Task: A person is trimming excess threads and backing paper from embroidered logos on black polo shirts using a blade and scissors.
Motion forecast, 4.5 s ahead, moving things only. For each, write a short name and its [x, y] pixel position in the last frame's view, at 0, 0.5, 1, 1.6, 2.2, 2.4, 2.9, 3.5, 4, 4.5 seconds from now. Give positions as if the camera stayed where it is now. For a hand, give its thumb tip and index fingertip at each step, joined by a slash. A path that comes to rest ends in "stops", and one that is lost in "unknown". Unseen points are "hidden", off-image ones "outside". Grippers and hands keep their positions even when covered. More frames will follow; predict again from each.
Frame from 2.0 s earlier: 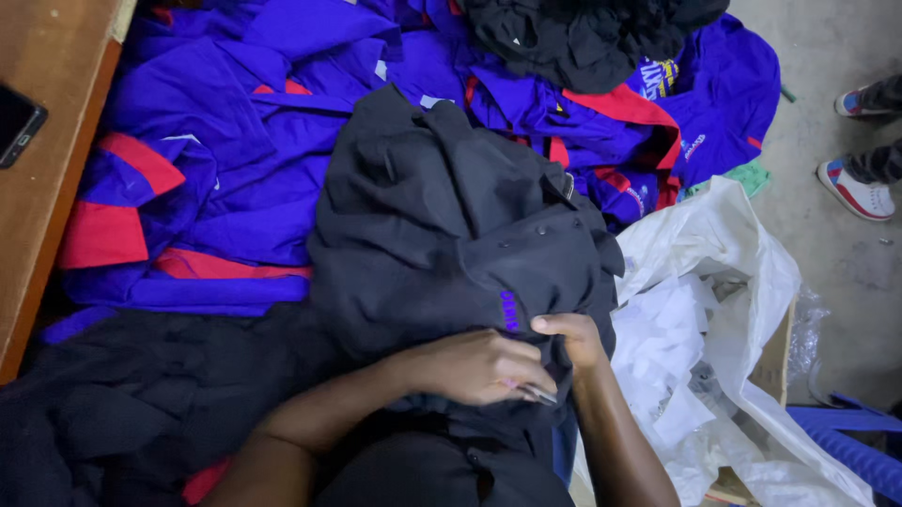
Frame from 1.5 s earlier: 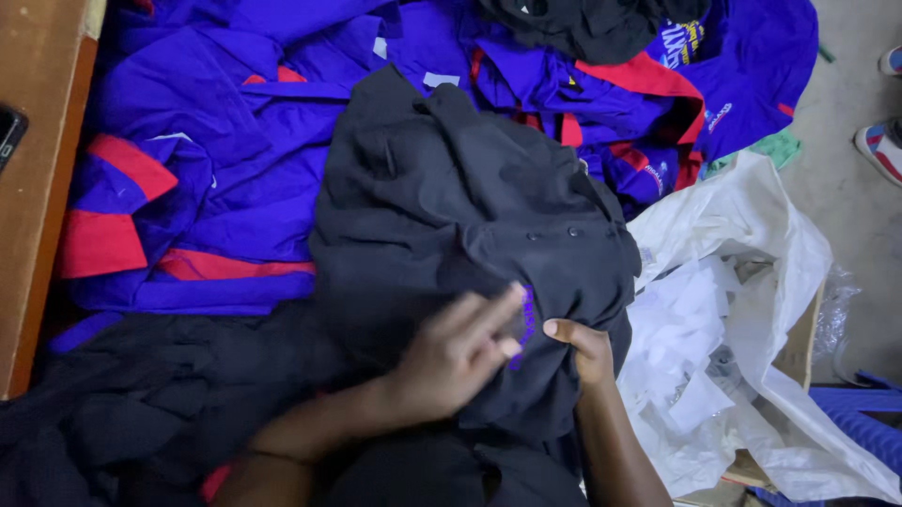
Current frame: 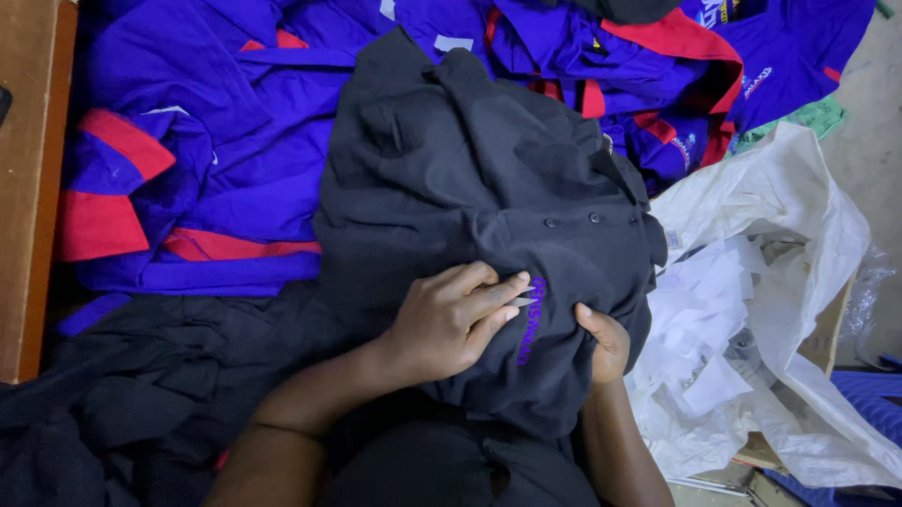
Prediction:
small metal thread snips: [512, 303] [520, 296] [521, 297] [516, 318] [521, 312] [520, 312] [518, 323] stops
left hand: [517, 317]/[531, 289] [522, 309]/[537, 290] [522, 310]/[538, 289] [518, 335]/[531, 307] [521, 328]/[534, 311] [519, 327]/[528, 307] [519, 343]/[527, 318] [518, 343]/[531, 319] stops

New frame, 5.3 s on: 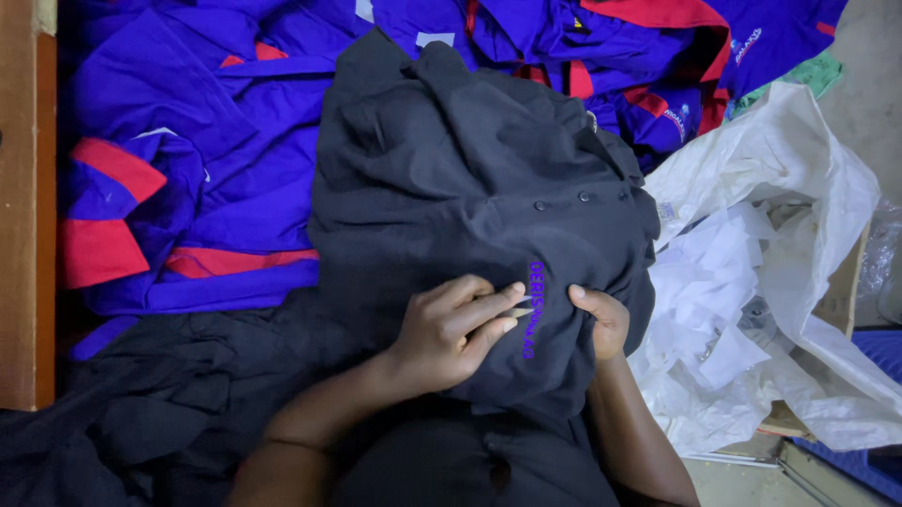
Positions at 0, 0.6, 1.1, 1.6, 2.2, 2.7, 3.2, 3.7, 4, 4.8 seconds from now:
small metal thread snips: [513, 308] [515, 312] [516, 307] [516, 303] [512, 322] [512, 323] [512, 320] [515, 319] [514, 318] [520, 335]
left hand: [514, 327]/[522, 302] [516, 330]/[525, 307] [516, 320]/[528, 306] [515, 316]/[526, 301] [511, 337]/[522, 315] [511, 339]/[524, 317] [512, 337]/[527, 308] [518, 339]/[529, 311] [512, 330]/[525, 316] [521, 350]/[532, 330]
right hand: [586, 311]/[571, 294] [569, 314]/[553, 293] [573, 303]/[556, 281] [576, 305]/[553, 288] [573, 312]/[552, 296] [577, 307]/[557, 289] stops

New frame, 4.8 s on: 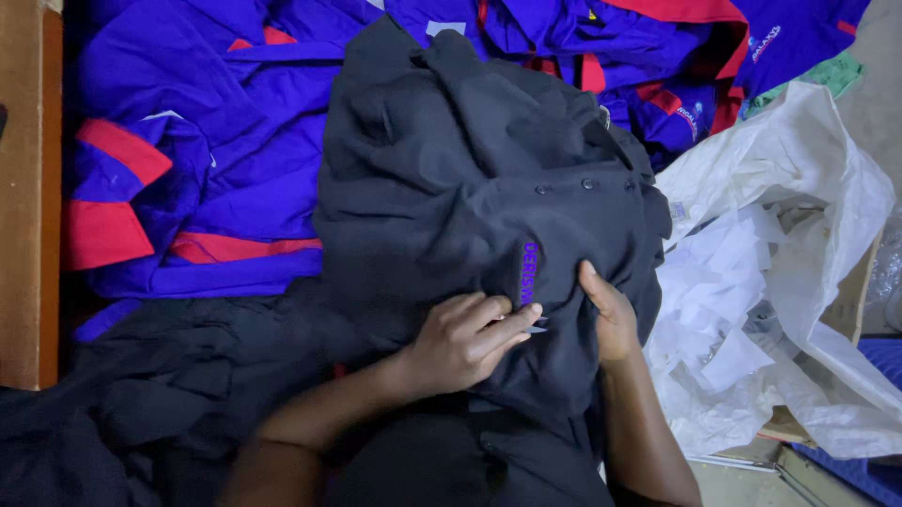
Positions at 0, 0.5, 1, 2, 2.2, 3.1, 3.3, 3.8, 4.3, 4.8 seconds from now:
small metal thread snips: [527, 327] [513, 305] [513, 305] [517, 303] [515, 300] [508, 316] [512, 315] [513, 308] [512, 326] [508, 324]
left hand: [527, 342]/[539, 322] [516, 325]/[527, 296] [512, 323]/[524, 299] [515, 317]/[523, 304] [512, 309]/[526, 301] [512, 335]/[518, 314] [513, 335]/[521, 315] [506, 320]/[515, 311] [512, 345]/[516, 324] [506, 342]/[514, 319]
right hand: [582, 305]/[562, 282] [577, 314]/[579, 287] [577, 312]/[577, 286] [572, 318]/[575, 289] [571, 317]/[574, 287] [552, 307]/[557, 274] [546, 311]/[555, 277] [556, 312]/[562, 282] [560, 316]/[565, 288] [564, 314]/[566, 287]

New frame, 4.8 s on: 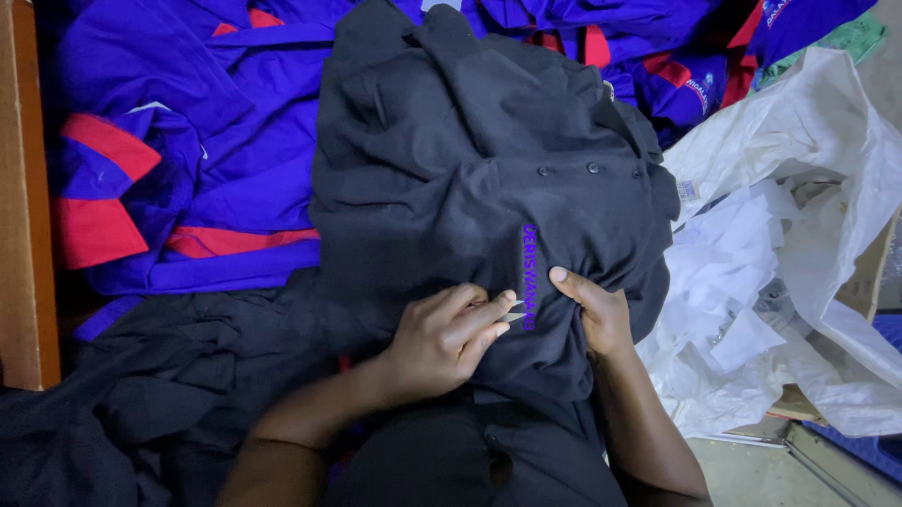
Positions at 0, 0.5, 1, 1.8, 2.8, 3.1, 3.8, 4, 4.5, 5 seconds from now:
small metal thread snips: [507, 314] [510, 313] [512, 304] [482, 272] [484, 295] [514, 297] [511, 310] [511, 312] [513, 312] [523, 312]
left hand: [505, 333]/[514, 309] [506, 332]/[517, 309] [509, 318]/[517, 312] [511, 291]/[502, 249] [496, 304]/[525, 293] [517, 328]/[527, 275] [506, 329]/[524, 301] [503, 329]/[525, 301] [506, 330]/[529, 301] [518, 330]/[532, 303]
right hand: [567, 301]/[569, 272] [570, 301]/[571, 273] [575, 302]/[573, 273] [542, 317]/[547, 266] [588, 280]/[577, 253] [582, 282]/[577, 251] [577, 294]/[574, 253] stops

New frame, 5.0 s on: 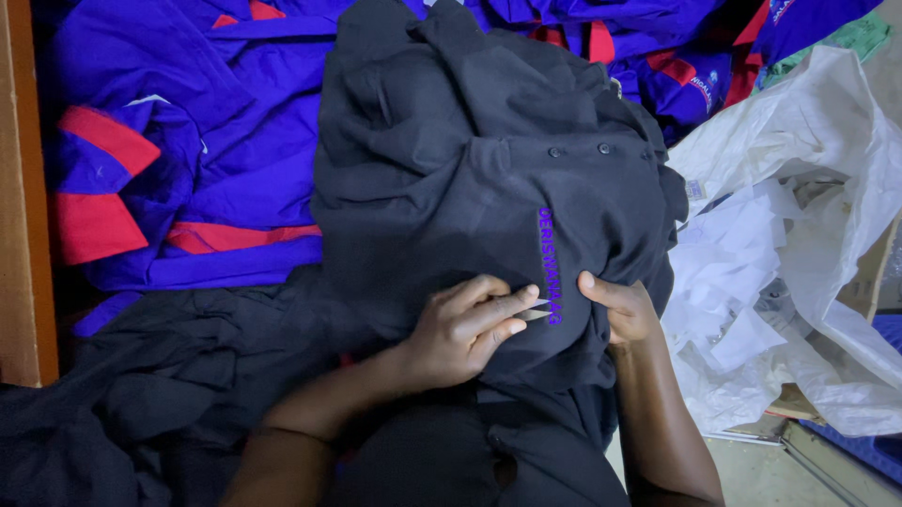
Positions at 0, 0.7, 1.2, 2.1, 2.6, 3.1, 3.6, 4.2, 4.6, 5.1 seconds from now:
black polo shirt with purple embroidery: [493, 196] [497, 196] [500, 195] [501, 194] [503, 195] [500, 197] [499, 193] [482, 228] [383, 305] [383, 305]
small metal thread snips: [528, 311] [531, 306] [531, 324] [538, 317] [533, 320] [539, 315] [537, 314] [410, 226] [522, 262] [441, 347]
left hand: [524, 329]/[538, 302] [523, 320]/[537, 299] [524, 342]/[540, 314] [529, 334]/[546, 311] [527, 338]/[538, 313] [532, 335]/[541, 312] [525, 331]/[543, 311] [429, 235]/[496, 224] [537, 293]/[559, 285] [467, 377]/[493, 383]
right hand: [582, 295]/[575, 254] [582, 295]/[575, 255] [581, 292]/[577, 249] [593, 291]/[581, 255] [589, 289]/[575, 251] [587, 291]/[577, 253] [587, 285]/[580, 245] [597, 383]/[587, 348] [732, 310]/[735, 329] [513, 138]/[523, 113]

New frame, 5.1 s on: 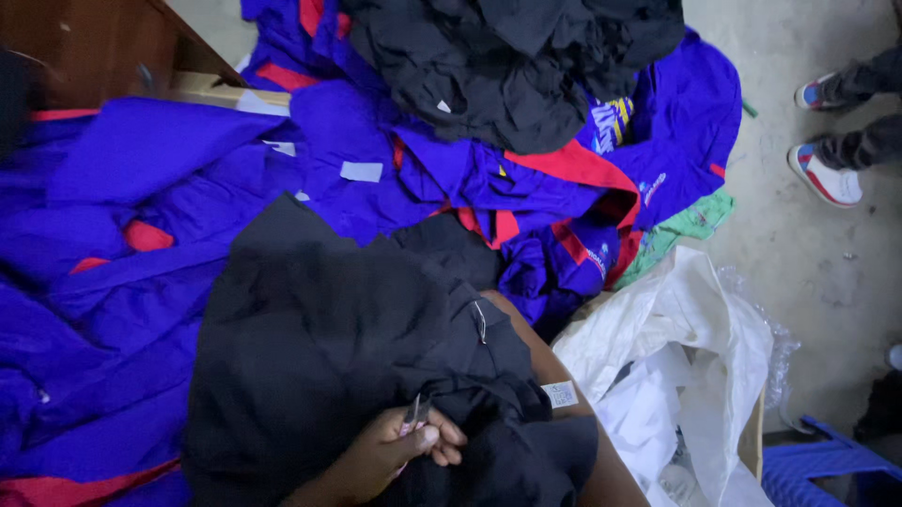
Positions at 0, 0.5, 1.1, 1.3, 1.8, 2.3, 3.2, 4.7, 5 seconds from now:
small metal thread snips: [417, 415] [438, 440] [437, 454] [436, 460] [434, 477] [437, 475] [443, 472] hidden [515, 331]
black polo shirt with purple embroidery: hidden [507, 122] [390, 249] [424, 287] [407, 338] [437, 303] [438, 305] [476, 198] [459, 230]
left hand: [440, 441]/[461, 449] [459, 471]/[475, 483] [404, 335]/[376, 298] [411, 272]/[439, 226] [399, 438]/[421, 402] [402, 411]/[421, 385] [445, 499]/[432, 499] [519, 233]/[528, 243] [510, 324]/[526, 329]
right hand: [475, 247]/[482, 229] [467, 181]/[479, 139] [440, 340]/[454, 350] [473, 351]/[486, 358] [676, 301]/[696, 339] [469, 453]/[459, 399] [520, 373]/[553, 346] [575, 187]/[560, 155] [550, 226]/[546, 198]

